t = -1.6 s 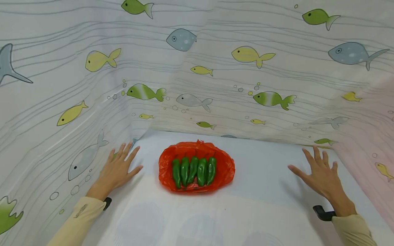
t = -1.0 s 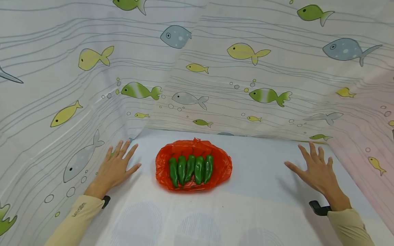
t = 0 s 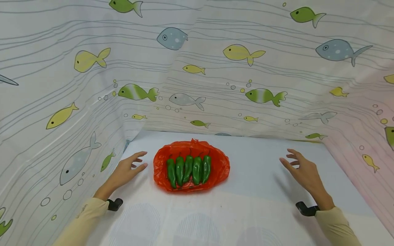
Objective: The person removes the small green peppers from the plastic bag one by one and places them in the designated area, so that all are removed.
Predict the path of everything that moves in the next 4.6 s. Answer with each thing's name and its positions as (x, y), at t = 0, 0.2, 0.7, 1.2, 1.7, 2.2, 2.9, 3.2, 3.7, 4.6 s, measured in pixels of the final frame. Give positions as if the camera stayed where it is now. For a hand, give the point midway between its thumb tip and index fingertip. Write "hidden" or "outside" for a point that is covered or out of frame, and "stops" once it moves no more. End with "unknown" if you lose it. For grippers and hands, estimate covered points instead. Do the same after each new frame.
left hand: (142, 159) (147, 160) (155, 163) (158, 164) (160, 165) stops
right hand: (283, 156) (277, 156) (264, 157) (251, 158) (240, 159) (228, 158) (217, 156) (212, 156) (203, 159) (199, 159)

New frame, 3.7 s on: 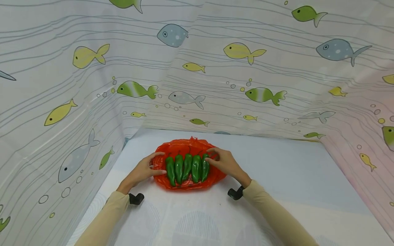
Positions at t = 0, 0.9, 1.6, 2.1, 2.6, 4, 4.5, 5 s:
small green pepper: (205, 167) (204, 167) (204, 168) (203, 168) (202, 168) (207, 175) (214, 169) (220, 165)
right hand: (203, 157) (199, 158) (197, 160) (195, 160) (194, 158) (199, 166) (207, 159) (213, 155)

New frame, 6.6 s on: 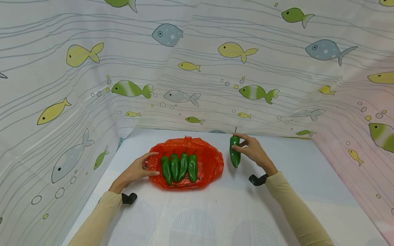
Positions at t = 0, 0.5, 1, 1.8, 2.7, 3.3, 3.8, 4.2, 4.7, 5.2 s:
right hand: (229, 141) (232, 141) (233, 142) (232, 144) (234, 143) (235, 142) (231, 139) (224, 140) (215, 143) (206, 148)

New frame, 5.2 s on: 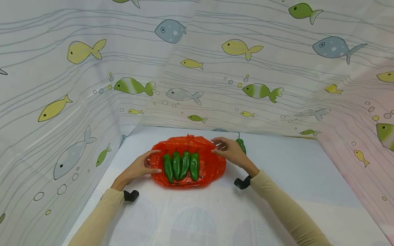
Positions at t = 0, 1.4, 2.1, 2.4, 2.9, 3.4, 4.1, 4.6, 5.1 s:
small green pepper: (195, 167) (195, 167) (194, 167) (195, 167) (193, 167) (193, 168) (199, 167) (206, 164) (214, 158)
right hand: (208, 147) (191, 160) (188, 159) (189, 158) (188, 158) (188, 158) (193, 158) (200, 154) (208, 150)

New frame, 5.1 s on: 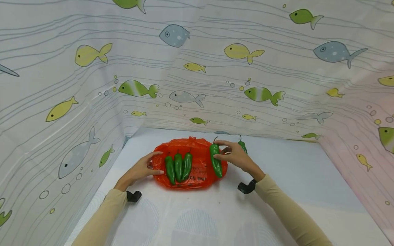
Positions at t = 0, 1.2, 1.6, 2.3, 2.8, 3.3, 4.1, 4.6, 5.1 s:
small green pepper: (215, 160) (242, 155) (248, 155) (254, 154) stops
right hand: (210, 151) (237, 146) (244, 145) (251, 145) (251, 146) (250, 145) (254, 142) (248, 137) (235, 139)

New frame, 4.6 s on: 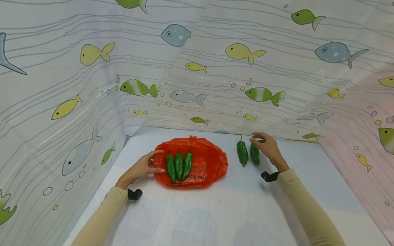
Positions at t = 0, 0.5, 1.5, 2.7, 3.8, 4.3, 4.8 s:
right hand: (249, 136) (235, 138) (212, 148) (188, 156) (181, 158) stops

